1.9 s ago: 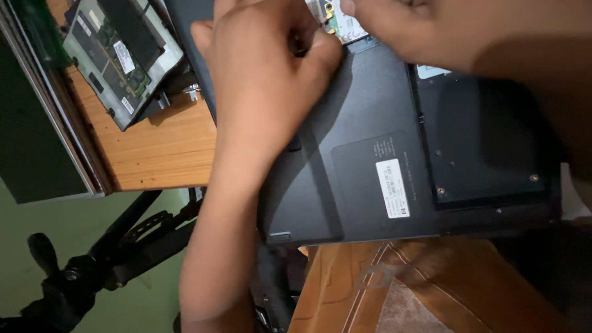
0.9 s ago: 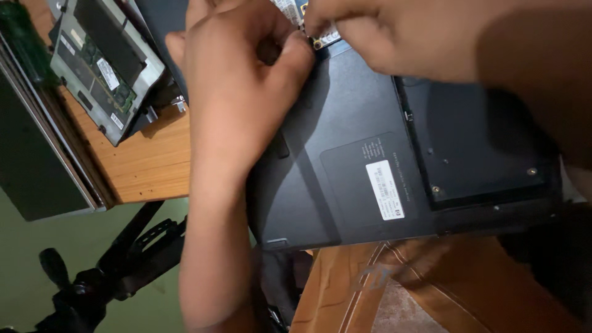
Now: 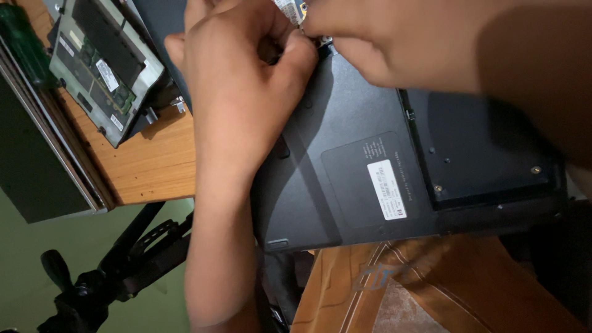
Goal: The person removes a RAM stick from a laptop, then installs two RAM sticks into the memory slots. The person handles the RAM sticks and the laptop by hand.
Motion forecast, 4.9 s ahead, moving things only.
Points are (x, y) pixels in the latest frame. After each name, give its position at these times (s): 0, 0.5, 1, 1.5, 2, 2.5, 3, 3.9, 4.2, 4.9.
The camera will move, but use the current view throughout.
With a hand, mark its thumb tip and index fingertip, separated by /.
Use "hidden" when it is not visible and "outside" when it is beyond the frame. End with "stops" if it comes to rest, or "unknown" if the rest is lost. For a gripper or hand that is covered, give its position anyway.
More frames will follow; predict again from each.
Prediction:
green RAM stick with slanted white sticker: (105, 76) (105, 76) (105, 76) (105, 76) (105, 76) (105, 76) (105, 76) (109, 84) outside (53, 224)
left hand: (298, 38)/(288, 40) (303, 45)/(285, 46) (302, 51)/(292, 41) (252, 25)/(249, 26) (217, 18)/(211, 28) (31, 151)/(40, 137) (34, 202)/(45, 189) (127, 88)/(56, 59) outside (52, 248)/(50, 242)
right hand: (332, 47)/(309, 28) (361, 54)/(326, 45) (360, 36)/(328, 26) (352, 55)/(302, 26) (357, 24)/(309, 16) (362, 37)/(299, 41) (359, 27)/(301, 33) (342, 28)/(298, 22) outside outside

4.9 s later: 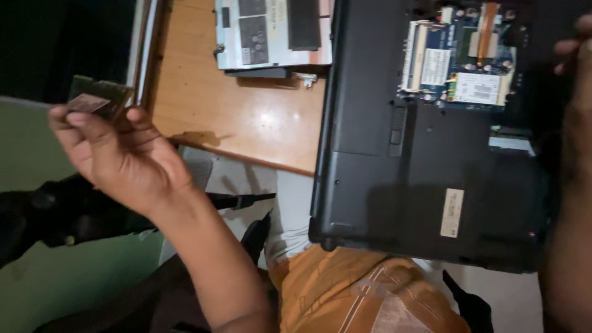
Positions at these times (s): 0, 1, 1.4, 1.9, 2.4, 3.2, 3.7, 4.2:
green RAM stick with slanted white sticker: (98, 99) (230, 149) (320, 186) (423, 230) (477, 208) (524, 114) (477, 60) (465, 62)
left hand: (79, 122)/(77, 115) (210, 129)/(194, 103) (429, 262)/(437, 245) (445, 242)/(447, 220) (434, 234)/(450, 177) (451, 249)/(462, 183) (451, 246)/(468, 190) (451, 248)/(460, 198)

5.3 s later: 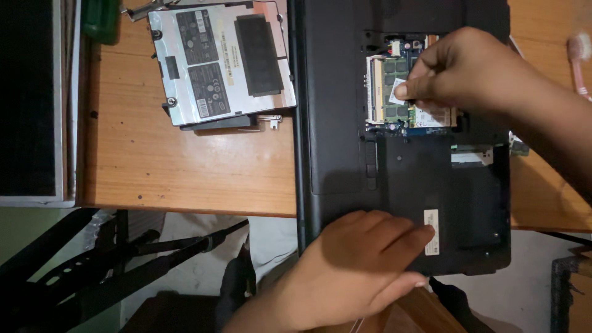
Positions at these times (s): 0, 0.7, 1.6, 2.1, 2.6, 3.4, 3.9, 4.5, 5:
green RAM stick with slanted white sticker: (396, 90) (429, 72) (418, 71) (470, 41) (433, 59) (398, 94) stops
left hand: (422, 286)/(425, 235) (424, 281)/(426, 231) (420, 281)/(423, 231) (420, 284)/(425, 234) (420, 282)/(422, 233) (407, 286)/(419, 240) (406, 283)/(419, 240) (404, 282)/(419, 237) (403, 278)/(421, 236)
right hand: (399, 92)/(418, 100) (430, 67)/(443, 85) (433, 67)/(436, 34) (481, 33)/(481, 43) (459, 48)/(452, 28) (413, 79)/(408, 62) (412, 74)/(409, 60) (397, 83)/(403, 71) (404, 79)/(408, 67)

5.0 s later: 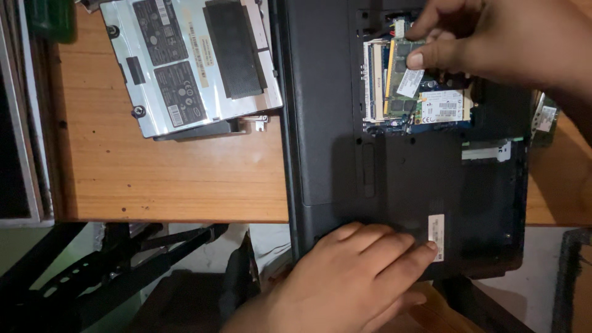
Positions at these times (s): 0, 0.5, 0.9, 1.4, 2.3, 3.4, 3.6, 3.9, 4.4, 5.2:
green RAM stick with slanted white sticker: (406, 78) (404, 79) (399, 80) (400, 80) (407, 78) (404, 76) (402, 74) (388, 72) (456, 41) (477, 52)
left hand: (407, 297)/(428, 250) (407, 296)/(426, 249) (401, 295)/(421, 252) (402, 301)/(422, 251) (398, 301)/(424, 254) (395, 294)/(420, 252) (407, 297)/(419, 246) (404, 169)/(388, 152) (408, 134)/(399, 122) (425, 146)/(424, 136)
right hand: (415, 59)/(421, 42) (409, 58)/(415, 44) (405, 62)/(420, 51) (406, 62)/(417, 52) (418, 55)/(417, 38) (419, 50)/(418, 38) (411, 49)/(411, 35) (403, 51)/(404, 39) (492, 15)/(488, 19) (511, 31)/(522, 9)

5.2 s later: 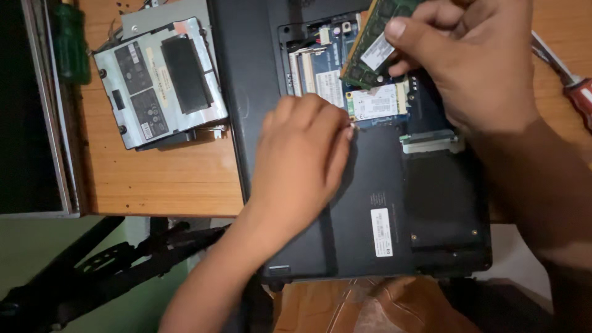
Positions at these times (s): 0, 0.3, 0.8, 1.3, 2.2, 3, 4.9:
green RAM stick with slanted white sticker: (377, 44) (349, 67) (328, 77) (328, 77) (326, 81) (330, 82) (333, 85)
left hand: (346, 135)/(342, 126) (338, 159)/(341, 141) (335, 187)/(330, 143) (339, 189)/(332, 149) (336, 196)/(334, 150) (337, 197)/(336, 155) (355, 204)/(342, 146)
right hand: (399, 20)/outside (365, 47)/(361, 25) (346, 53)/(350, 37) (350, 51)/(354, 36) (345, 51)/(349, 37) (362, 92)/(352, 63) outside

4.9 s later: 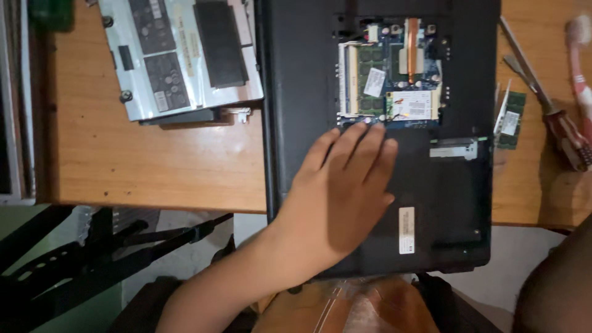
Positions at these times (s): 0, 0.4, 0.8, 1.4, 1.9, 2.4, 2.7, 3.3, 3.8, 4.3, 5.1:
green RAM stick with straight white label: (510, 120) (510, 120) (510, 115) (567, 110) (434, 91) (380, 74) (378, 70) (382, 71) (390, 69) (393, 67) (385, 71)
left hand: (388, 201)/(387, 141) (388, 198)/(382, 148) (390, 205)/(383, 152) (391, 209)/(387, 156) (392, 215)/(378, 178) (395, 214)/(381, 186) (393, 219)/(382, 183) stops
right hand: (586, 105)/(581, 97) (536, 144)/(547, 134) (505, 137)/(530, 122) (575, 119)/(582, 129) (452, 91)/(469, 64) (390, 70)/(396, 60) (389, 63)/(395, 56) (394, 59)/(400, 59) (396, 57)/(406, 60) (400, 55)/(408, 57) (393, 58)/(401, 61)

